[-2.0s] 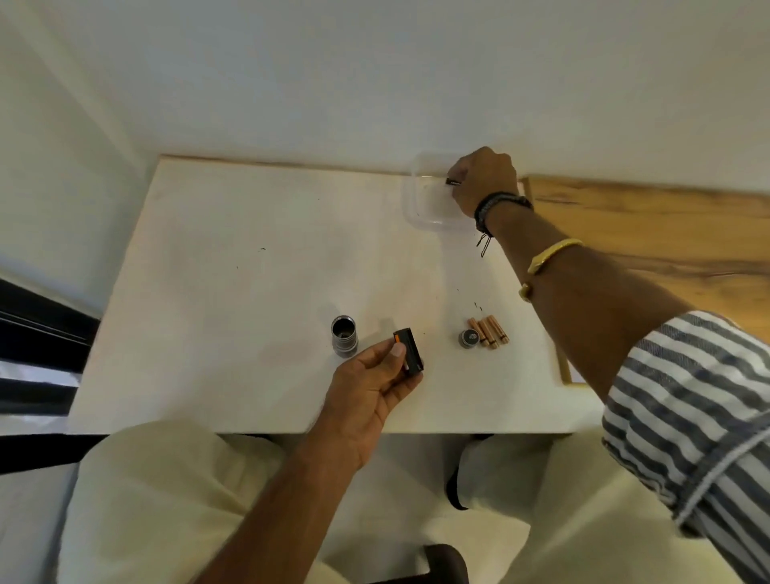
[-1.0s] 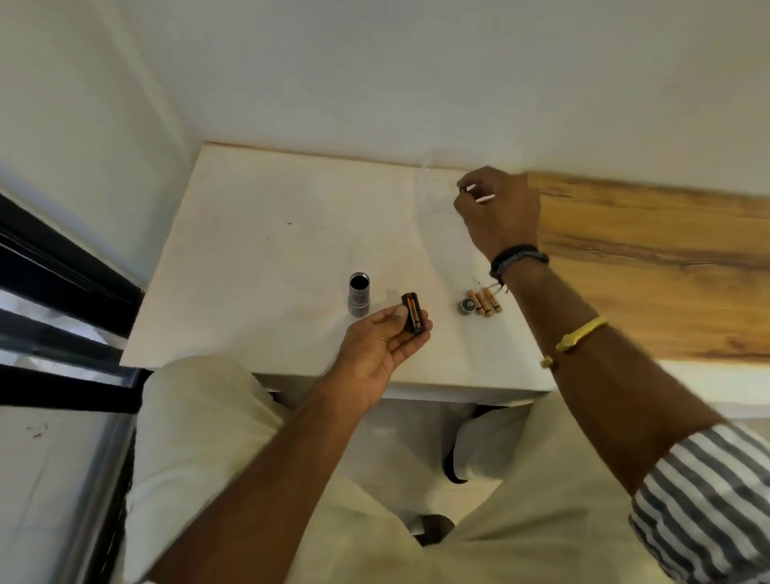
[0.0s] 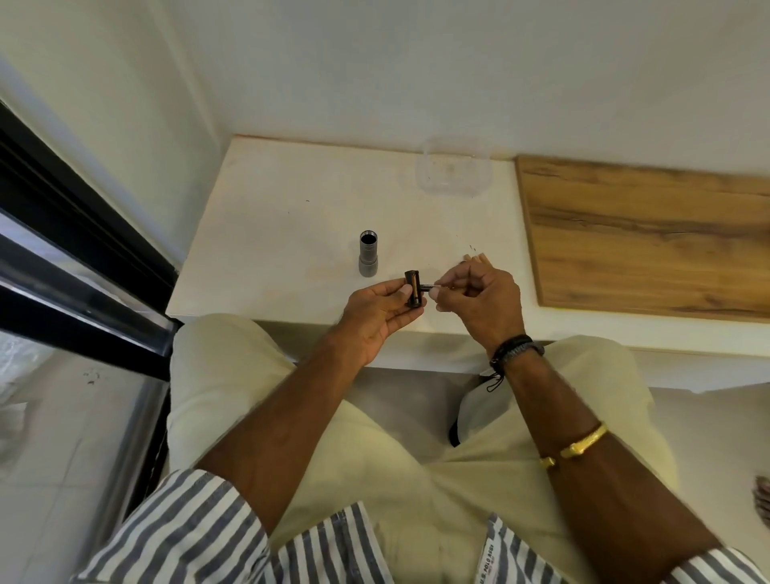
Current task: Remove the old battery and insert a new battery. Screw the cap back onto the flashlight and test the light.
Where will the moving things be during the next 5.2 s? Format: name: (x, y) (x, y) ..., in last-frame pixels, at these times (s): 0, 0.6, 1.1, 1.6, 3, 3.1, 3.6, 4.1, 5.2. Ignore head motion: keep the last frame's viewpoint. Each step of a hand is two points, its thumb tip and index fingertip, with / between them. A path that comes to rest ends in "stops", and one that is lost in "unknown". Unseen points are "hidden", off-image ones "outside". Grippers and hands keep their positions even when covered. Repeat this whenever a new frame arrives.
grey metal flashlight: (368, 253) (368, 253) (368, 253) (368, 253) (370, 248) (374, 249) (408, 282) stops
black battery holder: (414, 289) (421, 296) (420, 297) (423, 300) (435, 280) (433, 276) (454, 273) (445, 276) hidden
black and orange battery: (427, 288) (426, 294) (423, 296) (426, 299) (433, 280) (431, 275) (453, 271) hidden hidden
left hand: (408, 291)/(411, 286) (417, 299)/(420, 293) (415, 299)/(418, 292) (417, 304)/(419, 295) (378, 253)/(364, 240) (383, 254)/(369, 241) (414, 289)/(409, 268) (420, 295)/(417, 272) (412, 293)/(411, 273)
right hand: (435, 291)/(443, 283) (435, 287)/(436, 278) (433, 289)/(430, 280) (432, 295)/(430, 281) (440, 276)/(438, 272) (437, 282)/(436, 270) (471, 269)/(472, 263) (454, 273)/(458, 270) (458, 275)/(466, 259)

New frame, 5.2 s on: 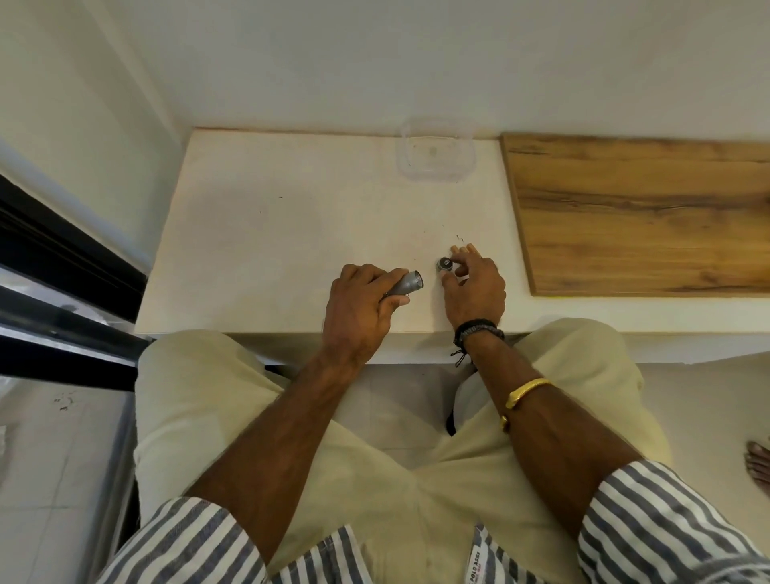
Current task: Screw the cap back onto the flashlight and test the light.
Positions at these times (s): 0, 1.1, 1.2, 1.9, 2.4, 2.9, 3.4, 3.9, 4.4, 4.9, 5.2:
flashlight tail cap: (445, 265) (421, 287) (421, 289) (420, 296) (419, 286) (418, 288) (423, 296) (418, 290) (418, 287) (424, 296) (419, 287)
left hand: (401, 294)/(398, 272) (388, 298)/(393, 275) (388, 300)/(394, 276) (390, 304)/(402, 281) (387, 299)/(394, 275) (387, 301)/(395, 277) (398, 305)/(406, 280) (389, 301)/(396, 279) (389, 302)/(394, 278) (399, 304)/(405, 280) (390, 301)/(396, 277)
right hand: (448, 268)/(456, 251) (419, 297)/(421, 273) (419, 300)/(419, 275) (417, 282)/(426, 303) (420, 293)/(419, 272) (414, 295)/(416, 272) (427, 272)/(439, 312) (421, 289)/(421, 285) (416, 293)/(417, 272) (428, 273)/(434, 308) (416, 299)/(414, 273)

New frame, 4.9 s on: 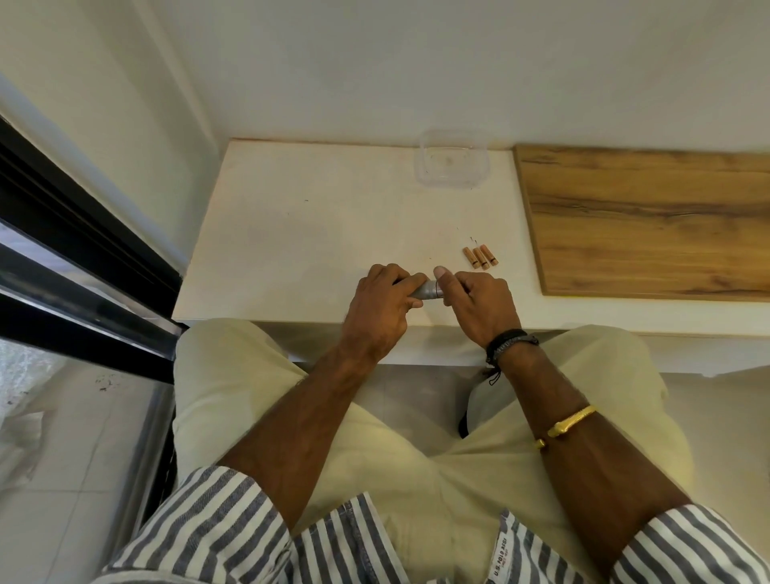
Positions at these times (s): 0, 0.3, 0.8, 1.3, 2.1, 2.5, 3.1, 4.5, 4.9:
grey metal flashlight: (420, 290) (414, 284) (422, 290) (417, 287) (424, 276) (458, 285) (461, 282) (460, 253) (478, 232)
flashlight tail cap: (438, 289) (433, 281) (439, 289) (434, 282) (452, 265) (491, 271) (498, 274) (478, 244) (515, 243)
left hand: (414, 297)/(420, 276) (406, 294)/(411, 272) (415, 297)/(421, 275) (407, 294)/(414, 274) (420, 279)/(406, 258) (344, 247)/(386, 256) (331, 240)/(384, 253) (323, 243)/(375, 250) (320, 243)/(371, 250)
right hand: (441, 267)/(446, 302) (430, 292)/(428, 268) (440, 267)/(449, 305) (436, 289)/(432, 272) (446, 265)/(443, 260) (489, 263)/(471, 259) (494, 269)/(483, 264) (451, 250)/(458, 242) (477, 234)/(490, 221)

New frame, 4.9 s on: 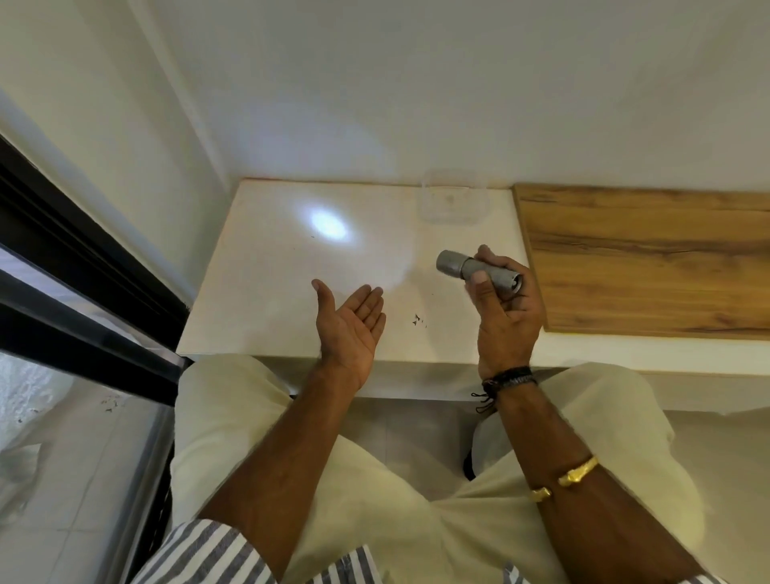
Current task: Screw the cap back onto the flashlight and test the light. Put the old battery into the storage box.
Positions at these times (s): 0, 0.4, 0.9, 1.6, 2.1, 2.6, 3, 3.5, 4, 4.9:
grey metal flashlight: (478, 272) (492, 276) (486, 297) (483, 316) (477, 315) (439, 307) (420, 295) (390, 240) (380, 181) (377, 164)
flashlight tail cap: (514, 283) (511, 290) (523, 294) (520, 308) (509, 300) (448, 293) (426, 287) (394, 227) (382, 166) (379, 149)
left hand: (324, 281)/(373, 286) (323, 282)/(372, 287) (329, 281)/(381, 291) (340, 283)/(390, 297) (377, 287)/(389, 298) (424, 328)/(412, 304) (419, 312)/(414, 297) (388, 260)/(385, 241) (361, 190)/(370, 177) (361, 177)/(371, 159)
right hand: (477, 274)/(489, 261) (479, 280)/(491, 269) (505, 280)/(499, 275) (516, 304)/(501, 300) (504, 292)/(489, 294) (429, 305)/(439, 288) (409, 304)/(423, 280) (389, 249)/(397, 232) (379, 185)/(386, 172) (378, 169)/(382, 157)

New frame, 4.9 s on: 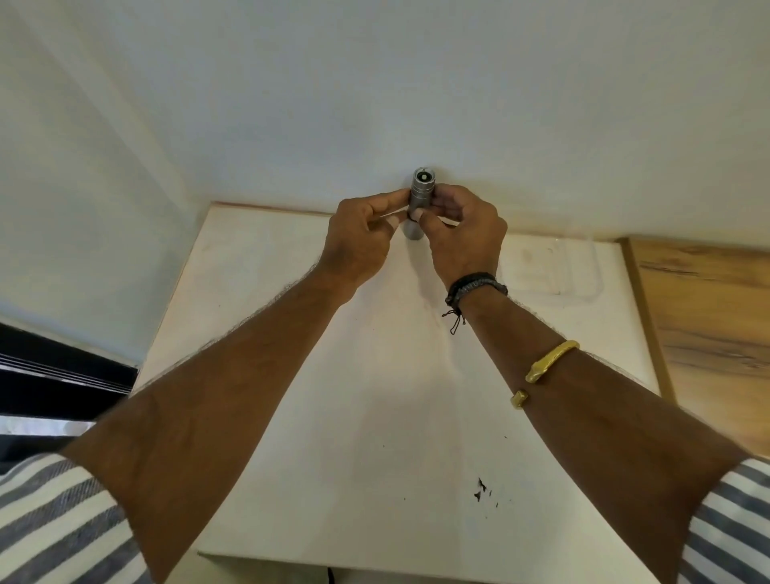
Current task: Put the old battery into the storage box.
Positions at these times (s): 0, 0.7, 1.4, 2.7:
copper-coloured battery: (587, 470) (587, 470) (587, 470) (563, 428)
copper-coloured battery: (607, 452) (607, 452) (607, 452) (584, 403)
left hand: (392, 223)/(408, 193) (410, 258)/(408, 237) (558, 449)/(551, 422) (544, 414)/(538, 406)
right hand: (419, 211)/(428, 191) (449, 243)/(460, 221) (632, 445)/(641, 439) (578, 402)/(578, 400)

